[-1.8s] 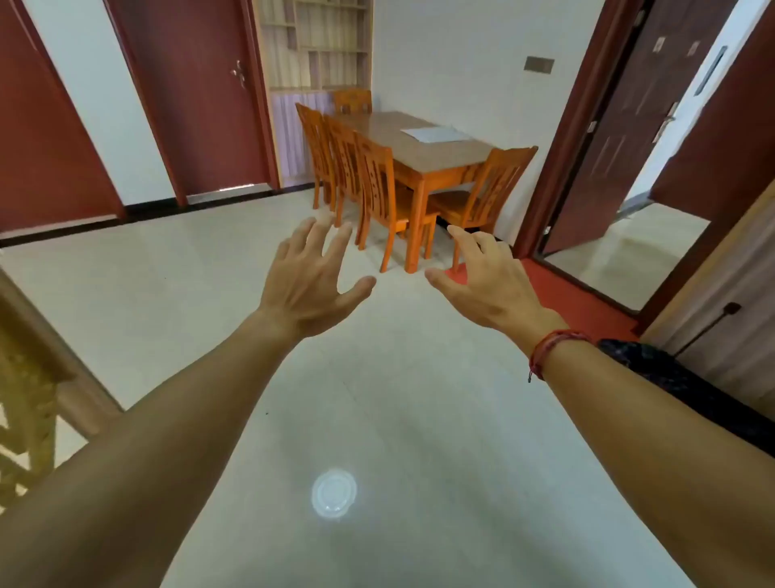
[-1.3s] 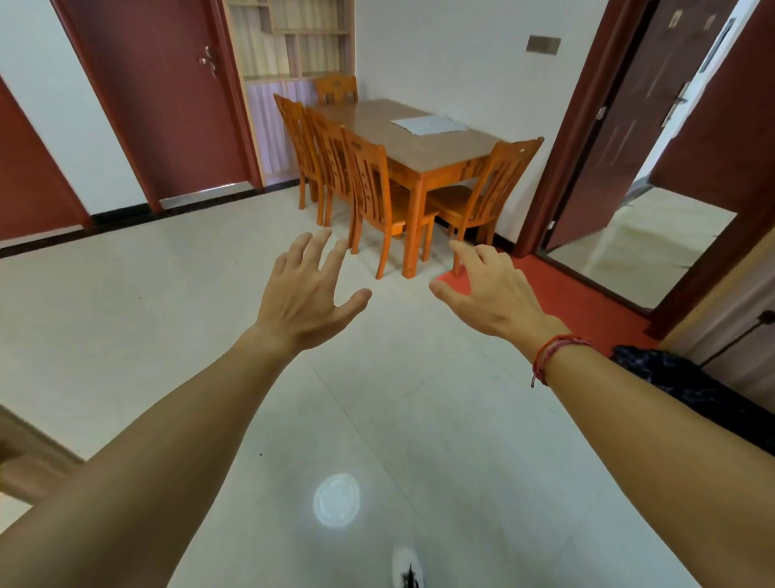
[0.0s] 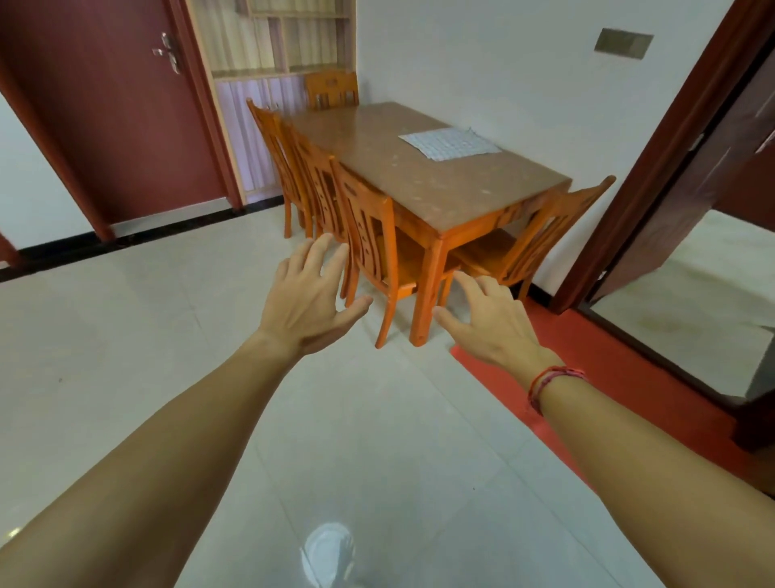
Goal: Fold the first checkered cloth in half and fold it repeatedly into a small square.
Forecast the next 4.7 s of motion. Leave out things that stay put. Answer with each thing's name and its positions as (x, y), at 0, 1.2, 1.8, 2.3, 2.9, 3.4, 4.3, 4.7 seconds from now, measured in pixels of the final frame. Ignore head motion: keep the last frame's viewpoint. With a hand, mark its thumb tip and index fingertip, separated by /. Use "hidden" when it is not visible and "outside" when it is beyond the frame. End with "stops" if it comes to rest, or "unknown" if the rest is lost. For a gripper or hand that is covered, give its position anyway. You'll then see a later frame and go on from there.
left hand: (369, 290)/(341, 251) (388, 150)/(375, 136) (414, 134)/(409, 125) (441, 129)/(433, 121) (449, 127)/(439, 122) (439, 136)/(433, 129) (429, 151)/(429, 146) (429, 153)/(427, 156)
right hand: (436, 305)/(455, 271) (416, 165)/(429, 153) (440, 150)/(454, 141) (462, 139)/(472, 131) (470, 133)/(476, 128) (459, 137)/(465, 134) (440, 154)/(444, 149) (438, 159)/(441, 151)

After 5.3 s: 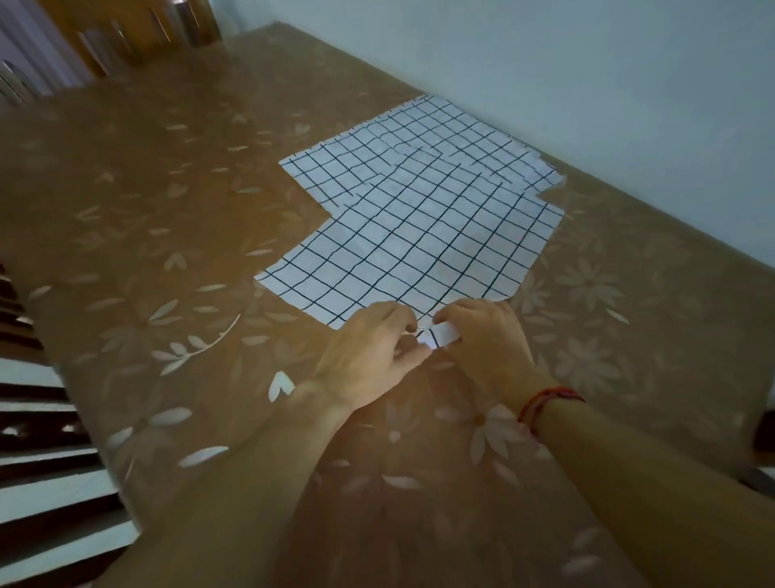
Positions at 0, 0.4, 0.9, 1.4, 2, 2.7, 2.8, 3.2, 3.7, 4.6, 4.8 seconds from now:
white checkered cloth: (424, 246) (442, 313) (456, 390) (472, 526) (452, 472) (439, 441) (441, 442) (439, 446) (441, 452) (434, 461) (434, 461)
left hand: (423, 345)/(409, 328) (307, 396)/(323, 367) (303, 526)/(306, 523) outside (309, 426)/(296, 467) (396, 546)/(401, 489) (432, 587)/(434, 524) outside/(381, 533) outside/(347, 537) outside/(422, 536) outside/(397, 538)
right hand: (444, 335)/(436, 318) (520, 424)/(497, 409) (626, 555)/outside outside (605, 465)/(635, 503) (552, 389)/(559, 407) (549, 385)/(552, 379) (576, 478)/(595, 455) (583, 531)/(600, 517) outside/(432, 537) outside/(426, 543)

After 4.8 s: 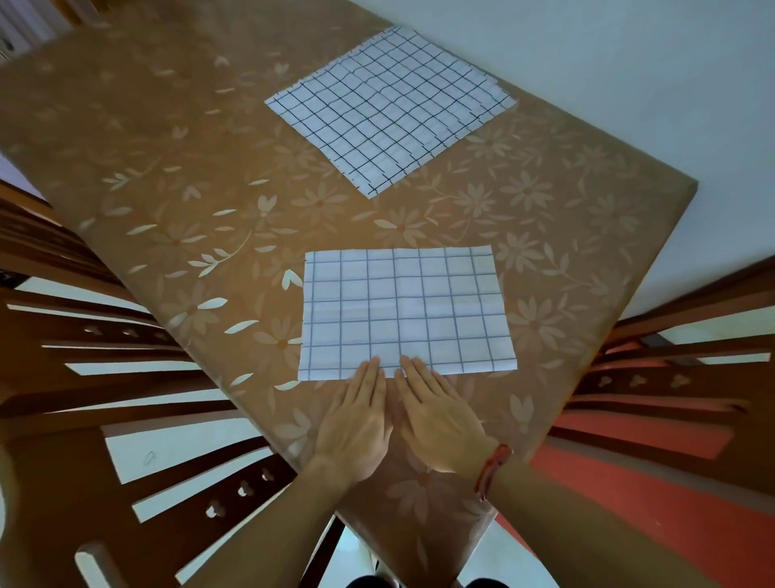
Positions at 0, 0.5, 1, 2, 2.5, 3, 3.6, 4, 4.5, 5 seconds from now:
white checkered cloth: (404, 313) (404, 313) (404, 313) (404, 313) (397, 312) (408, 313) (441, 331) (437, 363) (423, 368) (423, 348)
left hand: (393, 406)/(380, 362) (336, 408)/(318, 369) (332, 409)/(317, 367) (393, 391)/(382, 351) (390, 395)/(382, 355) (393, 390)/(379, 346) (395, 392)/(404, 341) (363, 419)/(394, 374) (364, 415)/(369, 410) (371, 387)/(351, 349)
right hand: (399, 407)/(399, 364) (357, 410)/(359, 363) (422, 413)/(434, 364) (491, 313)/(493, 323) (476, 291)/(483, 310) (484, 304)/(489, 312) (467, 383)/(468, 384) (503, 420)/(500, 388) (494, 410)/(502, 419) (476, 355)/(484, 363)

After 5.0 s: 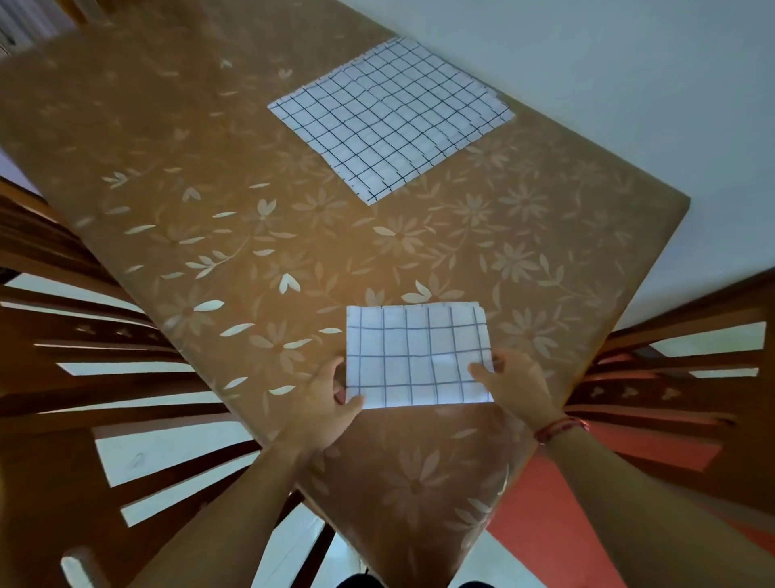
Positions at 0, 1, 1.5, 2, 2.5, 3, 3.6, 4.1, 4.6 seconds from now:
white checkered cloth: (418, 355) (417, 353) (417, 353) (417, 353) (417, 353) (417, 353) (420, 354) (437, 348) (428, 355)
left hand: (365, 393)/(346, 355) (351, 386)/(348, 336) (359, 401)/(353, 314) (361, 407)/(350, 311) (361, 410)/(350, 310) (360, 412)/(350, 310) (358, 409)/(350, 310) (362, 392)/(350, 308) (399, 412)/(399, 360)
right hand: (471, 364)/(478, 372) (439, 366)/(453, 335) (356, 432)/(364, 374) (352, 448)/(362, 389) (448, 444)/(478, 400) (470, 365)/(477, 353) (458, 328)/(474, 347) (490, 341)/(492, 352) (446, 396)/(449, 398)

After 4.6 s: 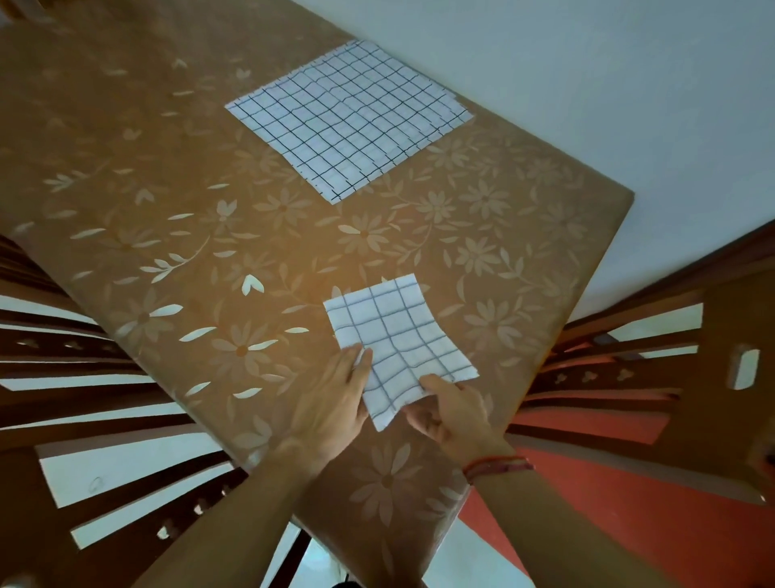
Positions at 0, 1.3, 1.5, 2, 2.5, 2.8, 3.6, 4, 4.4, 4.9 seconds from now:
white checkered cloth: (395, 347) (382, 365) (380, 357) (378, 350) stops
left hand: (368, 406)/(366, 354) (327, 401)/(327, 405) (328, 386)/(326, 383) (334, 387)/(320, 342) (334, 377)/(327, 324) (339, 381)/(329, 325) (340, 384)/(329, 324) (340, 384)/(329, 324) (339, 383)/(330, 323) (331, 366)/(324, 319)
right hand: (414, 386)/(417, 389) (433, 381)/(432, 373) (430, 359)/(432, 357) (426, 348)/(432, 354) (372, 353)/(378, 319) (336, 371)/(339, 329) (405, 369)/(419, 320) (404, 349)/(401, 314) (399, 350)/(398, 321) (417, 330)/(422, 338)

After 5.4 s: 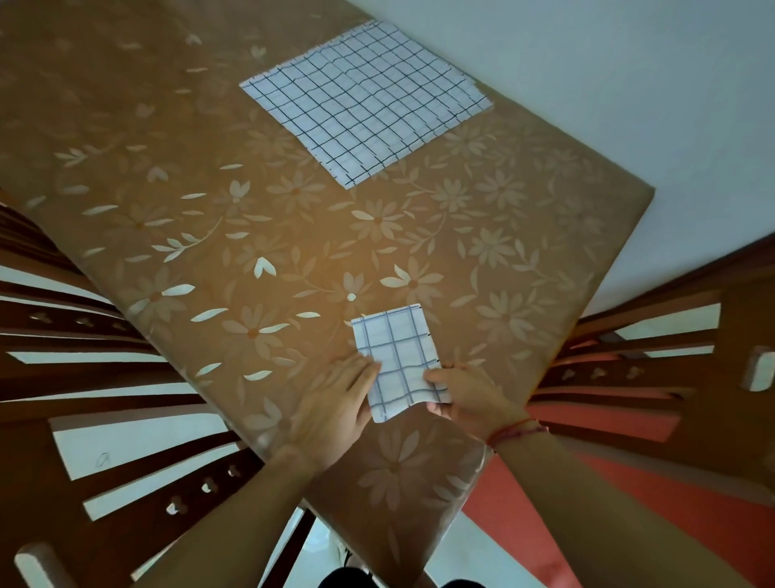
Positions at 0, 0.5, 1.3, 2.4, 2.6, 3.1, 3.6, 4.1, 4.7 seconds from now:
white checkered cloth: (398, 361) (392, 371) (372, 352) (373, 343) (373, 343) (373, 343) (371, 346) (371, 347) (435, 343)
left hand: (369, 409)/(375, 367) (359, 409)/(363, 389) (345, 378)/(346, 362) (338, 372)/(336, 340) (339, 375)/(335, 341) (337, 374)/(335, 339) (340, 370)/(346, 328) (341, 356)/(345, 349) (383, 328)/(386, 327)
right hand: (423, 375)/(420, 373) (443, 405)/(429, 378) (406, 367)/(415, 370) (347, 360)/(341, 327) (347, 365)/(345, 329) (390, 361)/(396, 323) (388, 361)/(389, 320) (388, 347)/(388, 309) (458, 351)/(457, 348)

